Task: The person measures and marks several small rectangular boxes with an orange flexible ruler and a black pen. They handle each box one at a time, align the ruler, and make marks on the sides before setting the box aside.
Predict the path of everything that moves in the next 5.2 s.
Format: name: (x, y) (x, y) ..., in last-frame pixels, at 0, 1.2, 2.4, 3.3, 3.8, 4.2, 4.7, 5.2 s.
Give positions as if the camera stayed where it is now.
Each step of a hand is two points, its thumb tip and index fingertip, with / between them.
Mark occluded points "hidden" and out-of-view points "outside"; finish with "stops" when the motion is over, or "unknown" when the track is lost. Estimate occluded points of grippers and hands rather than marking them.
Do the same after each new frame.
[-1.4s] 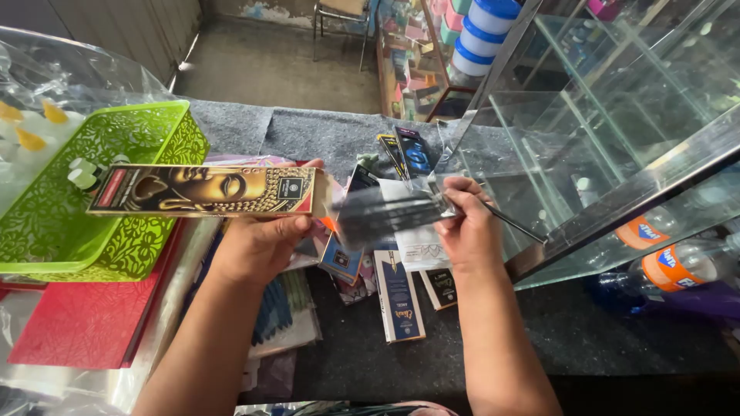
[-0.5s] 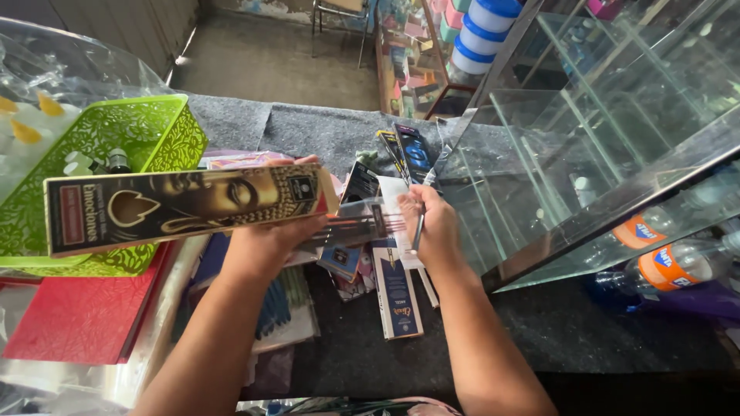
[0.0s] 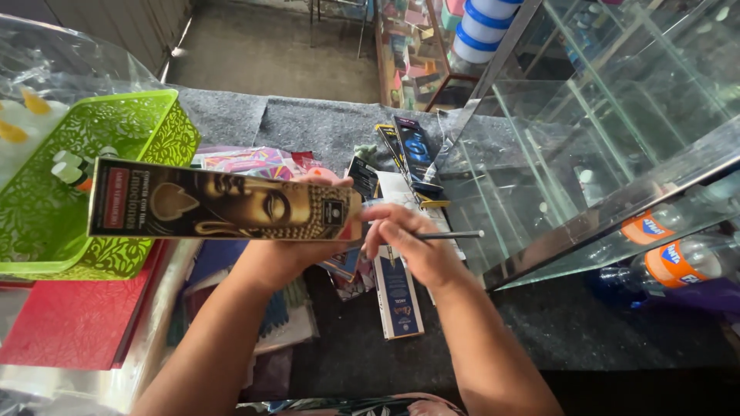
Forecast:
gold Buddha incense box: (222, 206) (205, 205) (165, 209) (173, 202) (185, 198) (175, 183) (202, 184) (228, 199)
clear packet of black incense sticks: (356, 235) (348, 232) (329, 236) (464, 306) (368, 191) (368, 219) (372, 236) (366, 207)
black pen: (439, 236) (407, 199) (372, 250) (544, 254) (487, 211) (475, 211) (459, 209) (449, 183)
left hand: (361, 248)/(341, 182) (345, 238)/(308, 167) (320, 203)/(297, 166) (296, 235)/(273, 165) (293, 227)/(280, 174) (305, 228)/(289, 157) (335, 266)/(330, 186) (353, 235)/(332, 176)
right hand: (384, 228)/(358, 217) (386, 200)/(393, 202) (362, 242)/(370, 208) (459, 278)/(443, 288) (430, 213)/(417, 208) (426, 227)/(417, 224) (417, 229)/(409, 226) (418, 197)/(402, 202)

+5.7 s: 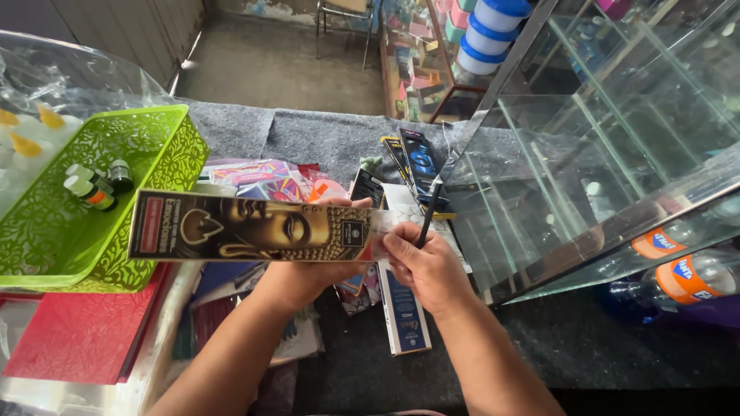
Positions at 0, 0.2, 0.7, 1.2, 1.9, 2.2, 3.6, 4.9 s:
gold Buddha incense box: (254, 229) (257, 239) (332, 210) (376, 251) (377, 257) (374, 262) (356, 267) (324, 225)
black pen: (429, 215) (420, 215) (478, 196) (499, 193) (470, 239) (467, 245) (445, 194) (427, 175)
left hand: (370, 270)/(351, 205) (373, 272)/(354, 207) (309, 232)/(312, 190) (348, 257)/(339, 247) (377, 251)/(375, 180) (383, 253)/(376, 194) (365, 227)/(364, 189) (318, 201)/(309, 178)
right hand: (388, 234)/(387, 247) (384, 236)/(383, 251) (430, 214)/(437, 223) (448, 197)/(445, 208) (427, 218)/(426, 198) (419, 223)/(415, 201) (390, 196)/(378, 190) (406, 189)/(404, 183)

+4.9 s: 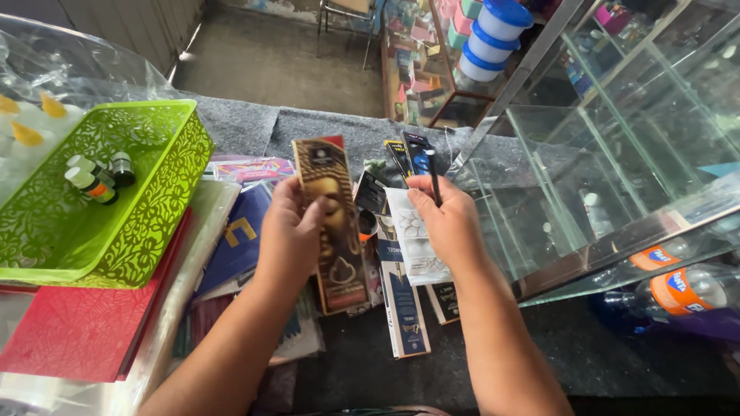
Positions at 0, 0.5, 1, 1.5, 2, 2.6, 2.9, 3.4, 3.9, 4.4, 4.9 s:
gold Buddha incense box: (331, 225) (302, 225) (306, 230) stops
black pen: (434, 179) (464, 228) (392, 254) (455, 262) (438, 224) (462, 243) (472, 237) (456, 259) (381, 211) (360, 229) (366, 237)
orange flexible strip: (364, 235) (364, 235) (352, 240) (378, 271) (396, 234) (408, 256) (432, 258) (404, 306) (307, 259) (272, 239) (262, 213)
left hand: (324, 201)/(316, 178) (297, 219)/(274, 162) (311, 226)/(311, 192) (366, 257)/(367, 216) (363, 246)/(364, 238) (375, 257)/(376, 237) (377, 261)/(373, 246) (364, 262)/(359, 257) (310, 263)/(304, 251) (334, 330)/(335, 273) (334, 332)/(333, 270)
right hand: (412, 192)/(410, 186) (433, 219)/(416, 240) (365, 238)/(360, 233) (406, 239)/(399, 238) (434, 204)/(431, 198) (395, 213)/(393, 227) (423, 203)/(417, 214) (406, 274)/(394, 227) (323, 218)/(332, 218) (319, 213)/(318, 214) (323, 245)/(322, 244)

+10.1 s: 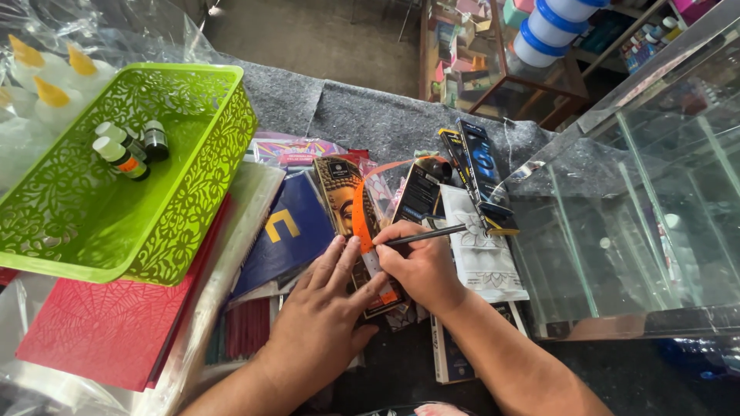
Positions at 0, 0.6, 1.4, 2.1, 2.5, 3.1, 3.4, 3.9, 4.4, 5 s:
black pen: (422, 236) (436, 231) (438, 287) (444, 282) (446, 231) (374, 220) (378, 221) (400, 222) (452, 270) (450, 256)
orange flexible strip: (360, 218) (359, 220) (379, 218) (371, 228) (379, 230) (376, 239) (379, 240) (383, 234) (383, 230) (374, 232)
left hand: (370, 334)/(386, 274) (371, 335)/(385, 277) (384, 334)/(374, 269) (379, 332)/(382, 280) (380, 336)/(381, 279) (376, 334)/(379, 282) (376, 333)/(379, 281) (377, 334)/(381, 281) (381, 339)/(382, 285) (371, 352)/(386, 286)
right hand: (383, 245)/(377, 244) (392, 238)/(384, 233) (384, 248)/(392, 239) (383, 265)/(383, 256) (389, 204)/(394, 201) (342, 185)/(338, 182) (353, 194)/(345, 185) (372, 195)/(367, 185) (395, 252)/(402, 239) (410, 250)/(390, 235)

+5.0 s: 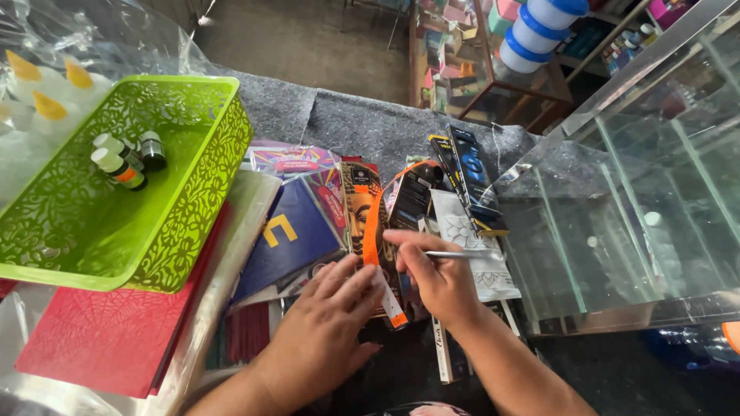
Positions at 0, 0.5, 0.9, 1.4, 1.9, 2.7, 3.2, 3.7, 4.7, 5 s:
black pen: (445, 254) (429, 267) (420, 267) (425, 268) (423, 268) (426, 264) (434, 262) (427, 283) (424, 300) (429, 300)
orange flexible strip: (371, 235) (364, 236) (362, 236) (362, 237) (363, 237) (362, 237) (365, 238) (372, 242) (388, 243) (389, 244)
left hand: (373, 352)/(385, 286) (376, 351)/(383, 288) (377, 351)/(382, 285) (377, 348)/(383, 287) (374, 348)/(383, 286) (372, 350)/(383, 289) (372, 349)/(382, 291) (388, 363)/(384, 284) stops
right hand: (407, 250)/(387, 236) (386, 267)/(381, 268) (378, 267)/(374, 264) (383, 269)/(377, 268) (382, 268)/(379, 268) (384, 263)/(382, 263) (396, 248)/(386, 236) (382, 258)/(390, 249) (384, 290)/(381, 278) (392, 284)/(385, 281)

